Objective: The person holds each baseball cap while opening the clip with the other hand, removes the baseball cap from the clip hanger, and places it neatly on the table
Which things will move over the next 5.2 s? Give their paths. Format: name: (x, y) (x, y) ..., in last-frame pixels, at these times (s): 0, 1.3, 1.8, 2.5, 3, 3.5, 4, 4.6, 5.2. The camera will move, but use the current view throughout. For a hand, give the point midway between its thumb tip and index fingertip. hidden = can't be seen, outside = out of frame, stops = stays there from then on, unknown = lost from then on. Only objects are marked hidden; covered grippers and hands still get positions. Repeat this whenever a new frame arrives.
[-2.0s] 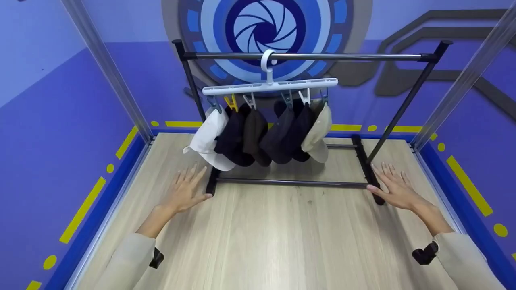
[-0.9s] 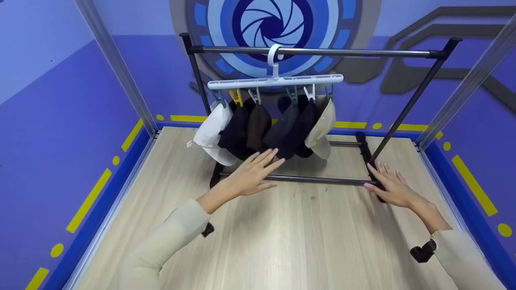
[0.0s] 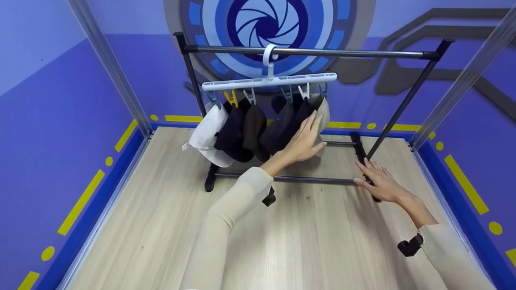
beige baseball cap: (322, 121) (325, 133) (324, 147) (322, 152) (322, 152) (326, 156) (323, 158) stops
right hand: (358, 173) (354, 141) (347, 118) (331, 102) (327, 105) stops

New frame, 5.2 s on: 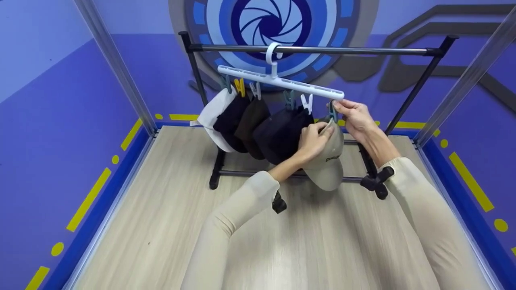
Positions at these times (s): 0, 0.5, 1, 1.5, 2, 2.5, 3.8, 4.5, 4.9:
beige baseball cap: (327, 156) (325, 156) (323, 159) (312, 169) (286, 185) (255, 202) (237, 206) (231, 204) (235, 207)
left hand: (336, 131) (336, 131) (334, 133) (327, 143) (296, 164) (267, 178) (219, 184) (207, 185) (206, 179)
right hand: (334, 104) (334, 104) (337, 99) (333, 103) (341, 101) (343, 105) (357, 135) (358, 145) (358, 145)

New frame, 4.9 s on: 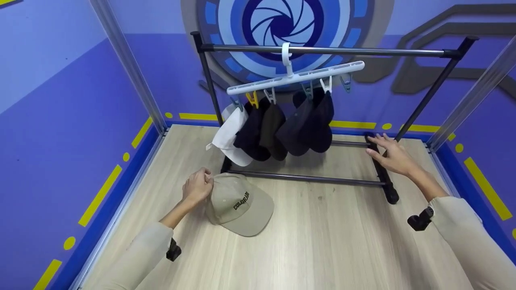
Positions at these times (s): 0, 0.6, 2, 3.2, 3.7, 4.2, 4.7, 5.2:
navy cap with R logo: (318, 123) (318, 123) (325, 119) (336, 141) (332, 144) (332, 140) (337, 140) (330, 143)
left hand: (214, 179) (257, 166) (329, 116) (327, 127) (324, 124) (329, 124) stops
right hand: (369, 148) (372, 152) (368, 158) (349, 107) (334, 97) (328, 94) (327, 95) (331, 93)

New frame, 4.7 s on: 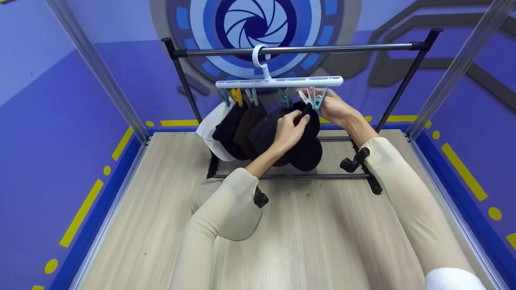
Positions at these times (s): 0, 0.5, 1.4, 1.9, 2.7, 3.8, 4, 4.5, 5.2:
navy cap with R logo: (305, 140) (302, 143) (298, 161) (289, 169) (282, 200) (254, 205) (252, 207) stops
left hand: (311, 120) (312, 121) (308, 136) (300, 145) (285, 172) (239, 188) (234, 190) (227, 192) (221, 184)
right hand: (304, 93) (308, 91) (310, 90) (321, 107) (338, 126) (347, 142) (346, 144) (346, 149) (345, 150)

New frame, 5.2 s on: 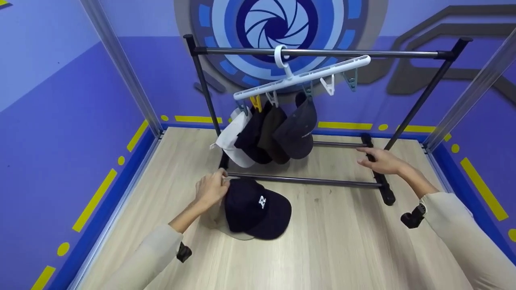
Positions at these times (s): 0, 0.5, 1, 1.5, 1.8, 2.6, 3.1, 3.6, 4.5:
dark gray Colorado cap: (296, 129) (296, 129) (302, 127) (303, 133) (304, 141) (297, 144) (298, 144) (303, 145) (296, 166)
left hand: (231, 182) (263, 157) (299, 120) (308, 120) (303, 124) (300, 124) (306, 122) (307, 124) (308, 142)
right hand: (359, 158) (360, 158) (357, 156) (352, 152) (344, 139) (310, 96) (310, 98) (312, 97) (315, 96)

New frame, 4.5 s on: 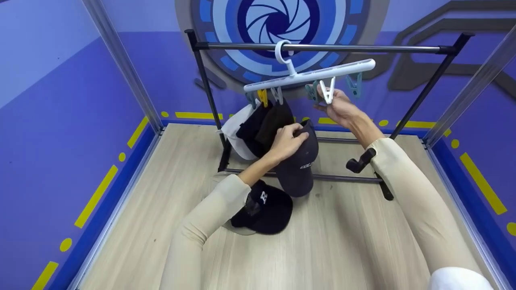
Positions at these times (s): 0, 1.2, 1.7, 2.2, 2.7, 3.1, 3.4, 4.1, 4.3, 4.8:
dark gray Colorado cap: (298, 161) (290, 185) (290, 194) (286, 202) (277, 204) stops
dark brown baseball cap: (272, 125) (272, 125) (272, 125) (272, 125) (272, 125) (272, 125) (272, 125) (294, 132) stops
left hand: (309, 137) (300, 164) (289, 173) (270, 183) (256, 185) (252, 178) (265, 145) (287, 104) (285, 102) (289, 98)
right hand: (316, 92) (362, 125) (366, 135) (364, 143) (360, 149) (361, 154) (359, 156) (362, 163) (361, 165) (356, 165)

